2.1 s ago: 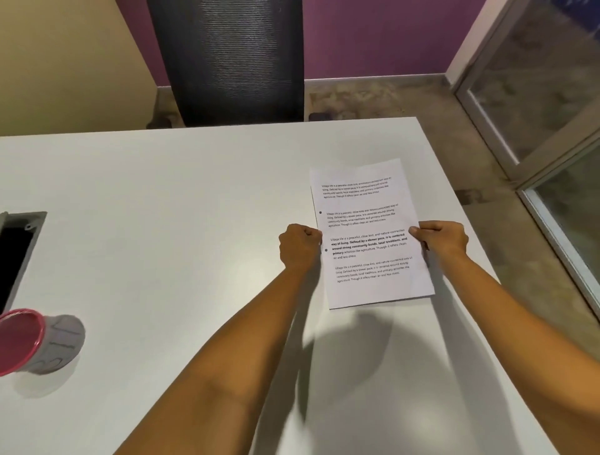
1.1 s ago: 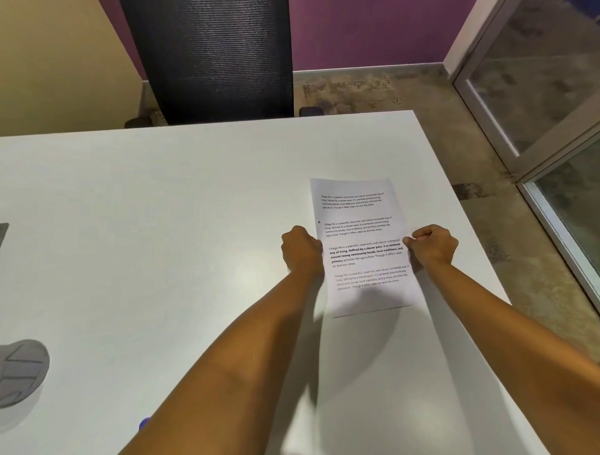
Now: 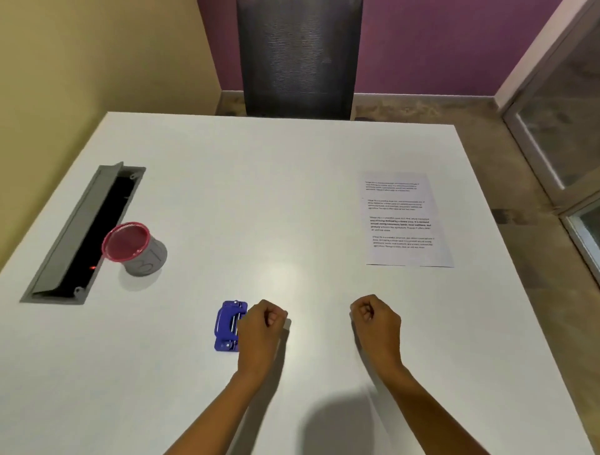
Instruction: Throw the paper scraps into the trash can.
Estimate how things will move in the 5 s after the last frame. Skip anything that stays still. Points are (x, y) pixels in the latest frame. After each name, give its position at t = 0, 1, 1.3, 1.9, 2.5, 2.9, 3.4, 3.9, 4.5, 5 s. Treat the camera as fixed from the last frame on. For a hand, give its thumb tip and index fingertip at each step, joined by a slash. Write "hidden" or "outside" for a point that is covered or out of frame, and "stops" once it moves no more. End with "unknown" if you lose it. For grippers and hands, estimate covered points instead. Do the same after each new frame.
blue hole punch: (229, 326) (234, 324) (193, 334) (109, 356) (93, 361) stops
left hand: (274, 319)/(280, 321) (209, 329)/(219, 331) (167, 342)/(180, 346) (87, 362)/(93, 362) (126, 356)/(120, 342) (234, 352)/(233, 346) (228, 345)/(231, 348) (219, 349)/(226, 346) (208, 350)/(214, 346) (221, 340)/(223, 344)
right hand: (356, 312)/(351, 313) (293, 353)/(313, 319) (292, 353)/(312, 319) (293, 353)/(314, 320) (298, 339)/(308, 314) (259, 308)/(254, 310) (246, 303)/(245, 305) (256, 295)/(254, 299) (254, 351)/(246, 350) (254, 356)/(246, 355)

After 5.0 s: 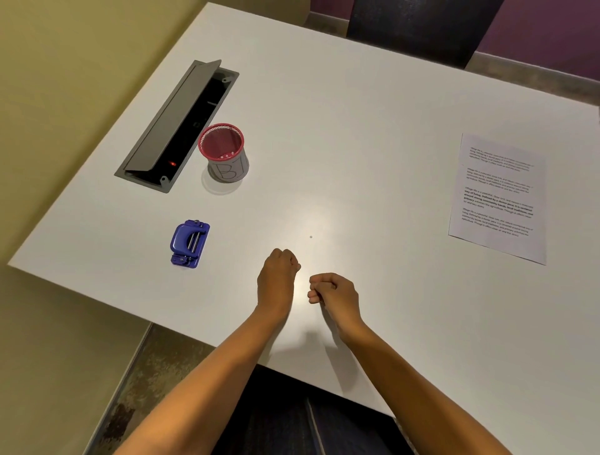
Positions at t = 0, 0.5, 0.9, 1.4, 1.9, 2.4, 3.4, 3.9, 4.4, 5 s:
left hand: (290, 263)/(290, 267) (286, 267)/(291, 268) (287, 262)/(291, 268) (308, 299)/(316, 295) (287, 271)/(285, 263) (282, 267)/(284, 270) (271, 267)/(274, 271) (270, 267)/(274, 271) (263, 264)/(267, 265) (266, 265)/(270, 267)
right hand: (318, 287)/(310, 283) (318, 286)/(311, 283) (319, 285)/(311, 283) (309, 296)/(304, 294) (328, 272)/(314, 270) (324, 256)/(316, 255) (325, 235)/(318, 236) (322, 245)/(321, 243) (322, 240)/(318, 242) (322, 239)/(320, 239)

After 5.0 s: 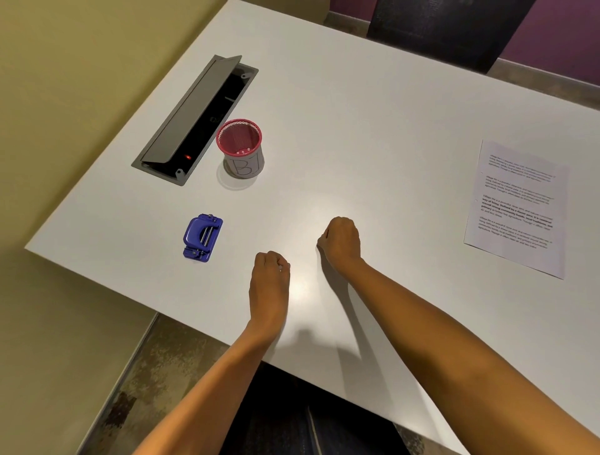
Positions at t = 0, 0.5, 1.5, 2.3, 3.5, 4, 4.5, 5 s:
left hand: (279, 263)/(282, 266) (277, 266)/(282, 268) (274, 271)/(277, 271) (321, 270)/(324, 272) (312, 232)/(315, 237) (330, 264)/(335, 271) (316, 273)/(325, 271) (291, 268)/(283, 240)
right hand: (335, 240)/(334, 240) (339, 240)/(332, 245) (335, 246)/(329, 248) (325, 275)/(315, 270) (360, 284)/(346, 286) (348, 286)/(334, 295) (333, 279)/(323, 280) (329, 239)/(322, 235)

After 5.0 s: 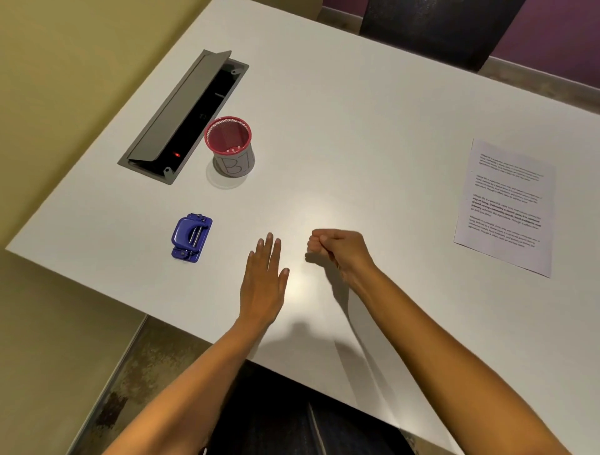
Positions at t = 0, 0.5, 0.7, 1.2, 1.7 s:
right hand: (319, 240)/(313, 236) (276, 124)/(255, 127) (239, 115)/(232, 114) (236, 115)/(227, 115) (311, 150)/(307, 149)

